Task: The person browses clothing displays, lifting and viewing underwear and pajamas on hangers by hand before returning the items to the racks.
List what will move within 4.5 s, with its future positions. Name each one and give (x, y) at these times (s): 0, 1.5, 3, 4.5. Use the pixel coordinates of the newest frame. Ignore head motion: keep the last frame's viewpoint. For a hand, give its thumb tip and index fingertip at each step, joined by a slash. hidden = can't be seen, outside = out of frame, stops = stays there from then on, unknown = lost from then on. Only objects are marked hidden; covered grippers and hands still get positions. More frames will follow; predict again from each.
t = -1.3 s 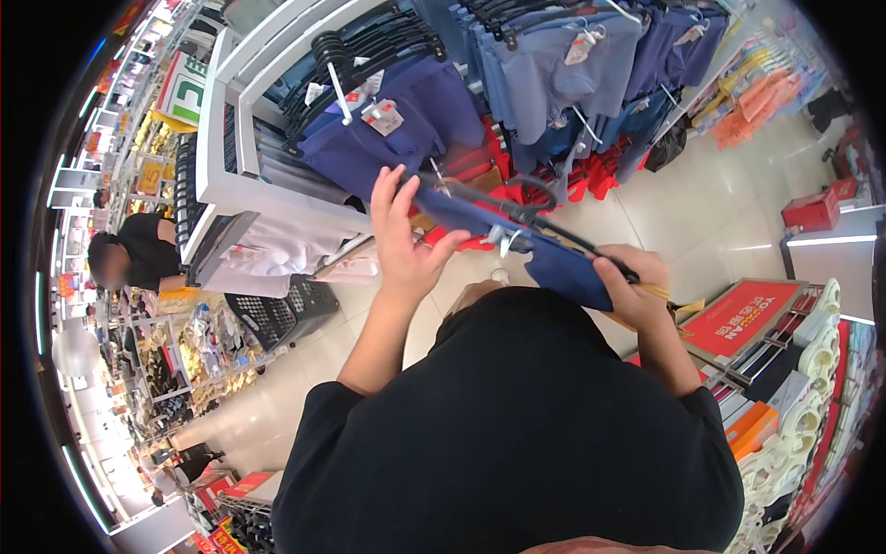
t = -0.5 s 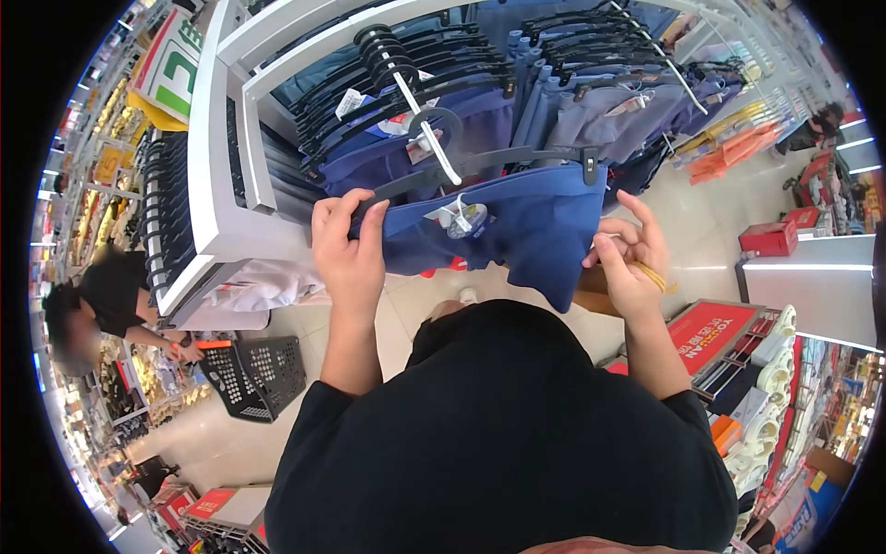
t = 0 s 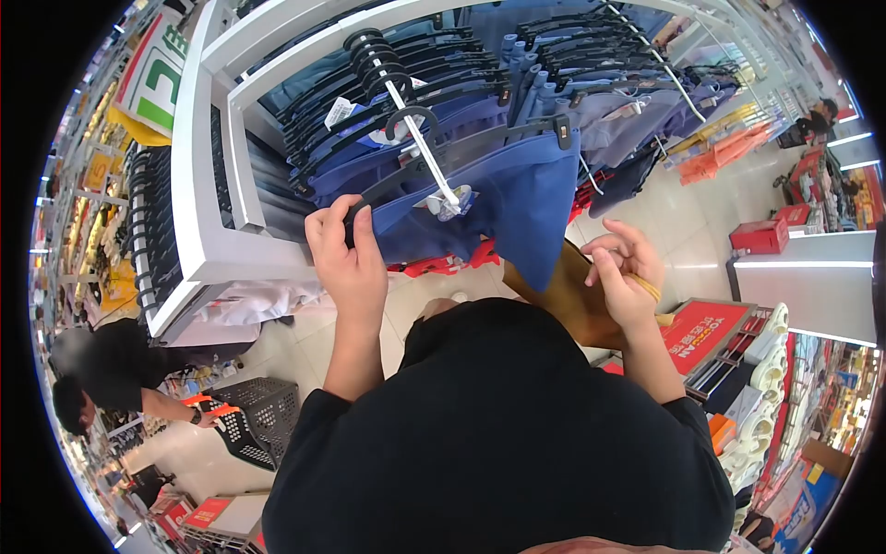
navy blue boxer briefs on black hanger: (478, 205) (434, 184) stops
gray-blue boxer briefs on black hanger: (626, 122) (626, 122) (628, 126) (709, 213)
brown paper bag: (570, 298) (714, 300) (716, 266) (747, 290)
left hand: (366, 210)/(359, 197) (808, 400)/(815, 386) (620, 100)/(611, 86) (687, 223)/(679, 217)
right hand: (597, 252)/(604, 220) (729, 300)/(729, 302) (734, 271)/(734, 275) (789, 254)/(783, 254)

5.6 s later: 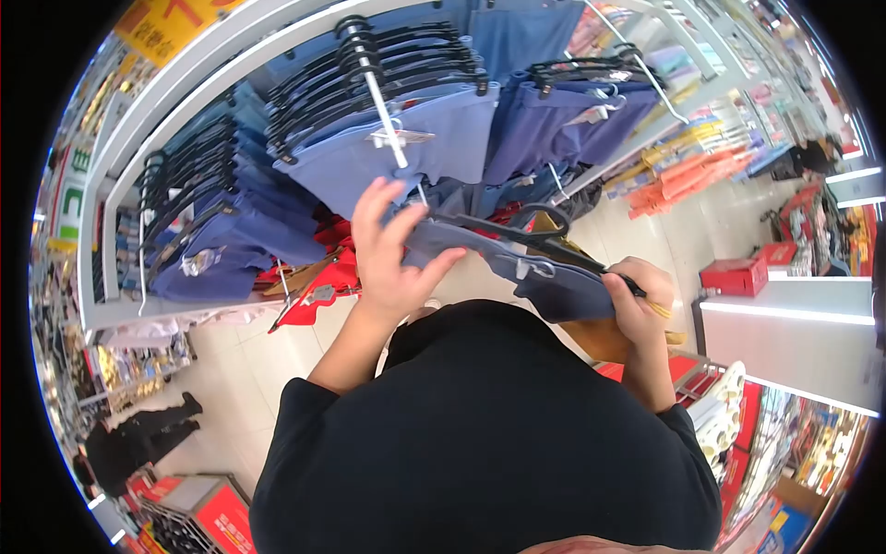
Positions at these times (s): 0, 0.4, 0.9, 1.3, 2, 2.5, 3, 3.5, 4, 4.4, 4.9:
gray-blue boxer briefs on black hanger: (515, 270) (461, 239) (437, 209) (407, 172) stops
gray-blue boxer briefs on black hanger: (427, 241) (427, 241) (427, 241) (427, 241) (427, 241) (427, 241) (424, 225) (417, 226) (451, 258) (483, 311) (519, 312)
brown paper bag: (602, 332) (559, 269) (561, 289) (579, 295) (613, 285) (642, 277) (604, 275) (510, 266) (557, 316) (581, 349) (608, 362)
left hand: (452, 239)/(425, 205) (355, 204)/(349, 188) (336, 182)/(327, 171) (459, 338)/(441, 283) (723, 476)/(747, 458) (642, 317)/(643, 310) (434, 266)/(400, 244) (414, 240)/(408, 240) (422, 276)/(416, 275) (442, 314)/(441, 325) (449, 348)/(459, 352)
right hand: (602, 275)/(610, 276) (556, 216)/(576, 162) (587, 238)/(596, 204) (612, 259)/(610, 248) (648, 254)/(645, 250) (669, 256)/(667, 255) (638, 262)/(637, 261) (550, 296)/(549, 294) (570, 337)/(570, 335) (574, 355)/(600, 305) (595, 365)/(645, 302)

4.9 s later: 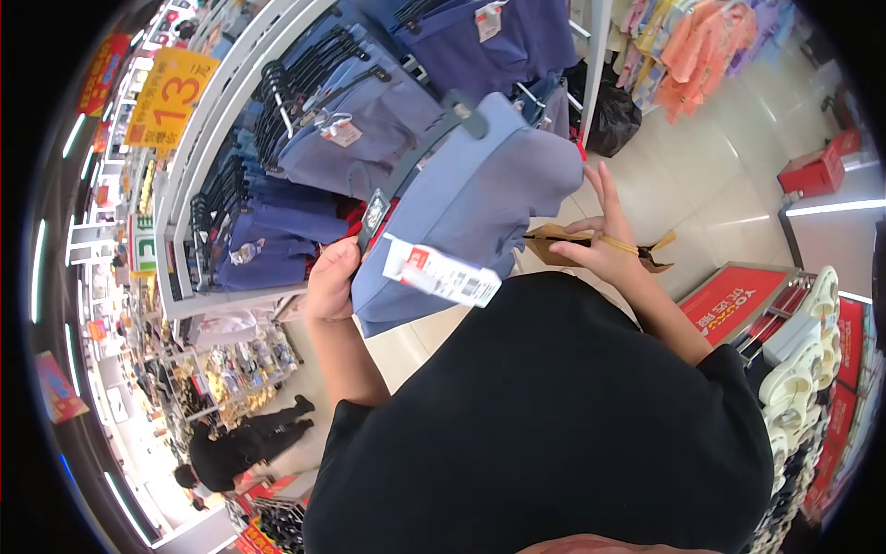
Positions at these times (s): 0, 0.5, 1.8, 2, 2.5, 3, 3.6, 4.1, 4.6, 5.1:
gray-blue boxer briefs on black hanger: (464, 215) (438, 167) (449, 217) (451, 207) (439, 185) stops
gray-blue boxer briefs on black hanger: (554, 111) (554, 111) (554, 111) (554, 111) (554, 111) (542, 117) (583, 121) (675, 76) (663, 49) (662, 47)
brown paper bag: (574, 245) (602, 257) (539, 214) (532, 209) (532, 191) (578, 189) (705, 164) (712, 145) (723, 147) (719, 165)
left hand: (349, 244)/(372, 251) (269, 206)/(294, 203) (418, 208)/(417, 220) (416, 200)/(416, 212) (435, 225)/(431, 236) (532, 159)/(519, 143) (545, 143)/(542, 148) (571, 93)/(571, 104) (532, 44)/(531, 61) (506, 29)/(507, 39)
right hand: (556, 251)/(602, 163) (599, 232)/(595, 232) (554, 202)/(567, 217) (548, 199)/(560, 214) (549, 196)/(557, 213) (564, 206)/(577, 222) (685, 164)/(697, 180) (689, 133)/(703, 97) (688, 136)/(688, 137) (700, 138)/(700, 137)

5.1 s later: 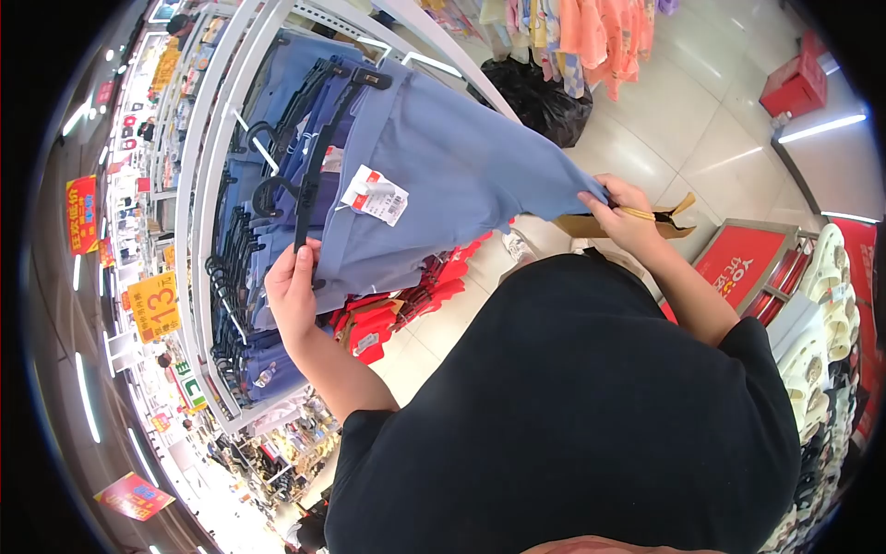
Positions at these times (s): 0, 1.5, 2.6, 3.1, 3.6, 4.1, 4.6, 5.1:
gray-blue boxer briefs on black hanger: (436, 180) (445, 245) (475, 198) (465, 179) stops
indigo boxer briefs on black hanger: (357, 154) (357, 154) (357, 154) (357, 154) (371, 139) (376, 185) (439, 285) (416, 186)
brown paper bag: (616, 222) (598, 213) (579, 219) (565, 212) (557, 211) (575, 216) (552, 228) (597, 234)
left hand: (305, 248)/(315, 246) (307, 273)/(303, 271) (433, 214)/(429, 224) (313, 197)/(284, 194) (280, 172)/(265, 174) (277, 223)/(269, 226) (299, 275)/(278, 271) (286, 218)/(279, 223)
right hand: (584, 196)/(586, 190) (564, 217)/(552, 197) (566, 237)/(570, 234) (550, 232)/(552, 229) (544, 233)/(548, 228) (559, 234)/(556, 196) (543, 238)/(538, 234) (527, 232)/(531, 220)

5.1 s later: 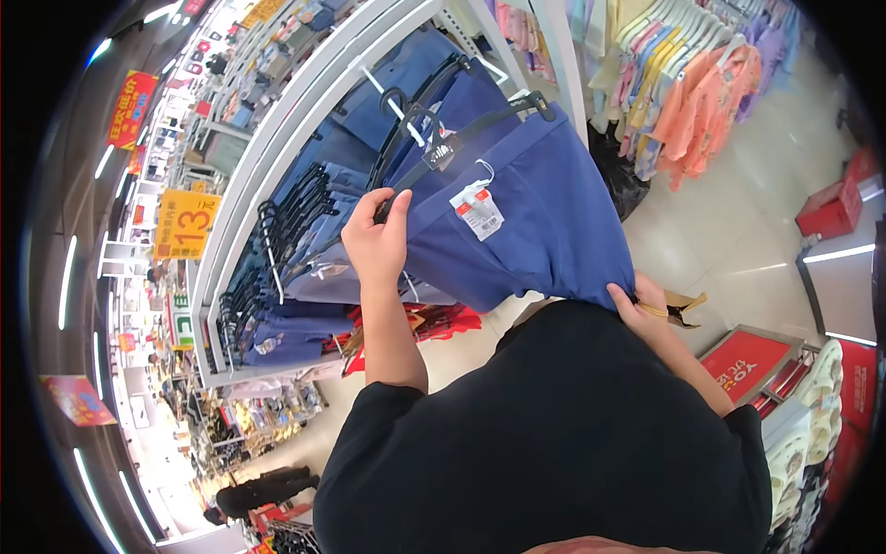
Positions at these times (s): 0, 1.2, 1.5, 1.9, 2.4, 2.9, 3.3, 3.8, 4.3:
indigo boxer briefs on black hanger: (515, 215) (483, 161) stops
brown paper bag: (667, 305) (596, 267) (628, 255) (704, 246) (761, 267) (778, 243) (786, 192) (791, 160) (809, 153)
left hand: (405, 193)/(391, 195) (515, 278)/(515, 275) (516, 265)/(505, 253) (579, 210)/(585, 194) (725, 177)/(728, 155) (770, 129)/(775, 118) (768, 76)/(770, 69) (774, 69)/(772, 60) (786, 79)/(782, 68)
right hand: (611, 288)/(616, 279) (585, 269)/(587, 271) (627, 252)/(627, 256) (700, 246)/(699, 247) (752, 260)/(748, 262) (779, 241)/(775, 244) (785, 191)/(782, 196) (791, 159)/(789, 164) (801, 149)/(799, 153)

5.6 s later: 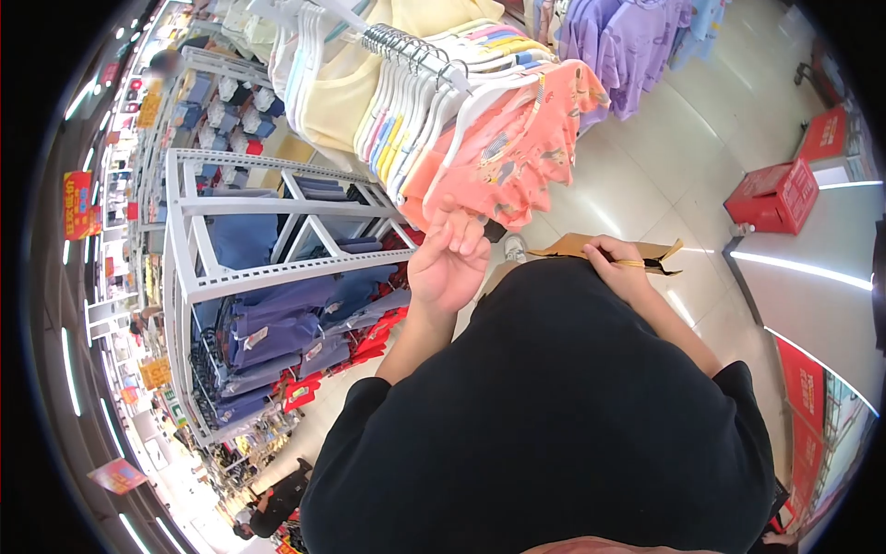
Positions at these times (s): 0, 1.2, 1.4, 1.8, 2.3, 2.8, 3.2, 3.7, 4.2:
coral pink printed pajamas on white hanger: (515, 150) (517, 146) (517, 146) (506, 164) (445, 117) (434, 150) (526, 213) (529, 181) (540, 164)
brown paper bag: (606, 251) (590, 237) (602, 241) (627, 253) (663, 263) (667, 254) (679, 261) (680, 274) (661, 266)
left hand: (445, 227)/(449, 195) (447, 182)/(421, 156) (467, 176)/(449, 150) (449, 179)/(442, 167) (226, 243)/(227, 236) (247, 244)/(232, 246) (441, 217)/(431, 204) (467, 194)/(457, 184) (469, 223)/(458, 218)
right hand: (588, 248)/(588, 250) (571, 238)/(571, 240) (579, 237)/(577, 238) (598, 242)/(598, 235) (625, 251)/(658, 197) (642, 229)/(638, 224) (657, 247)/(648, 243) (652, 261)/(648, 257) (627, 267)/(633, 271)

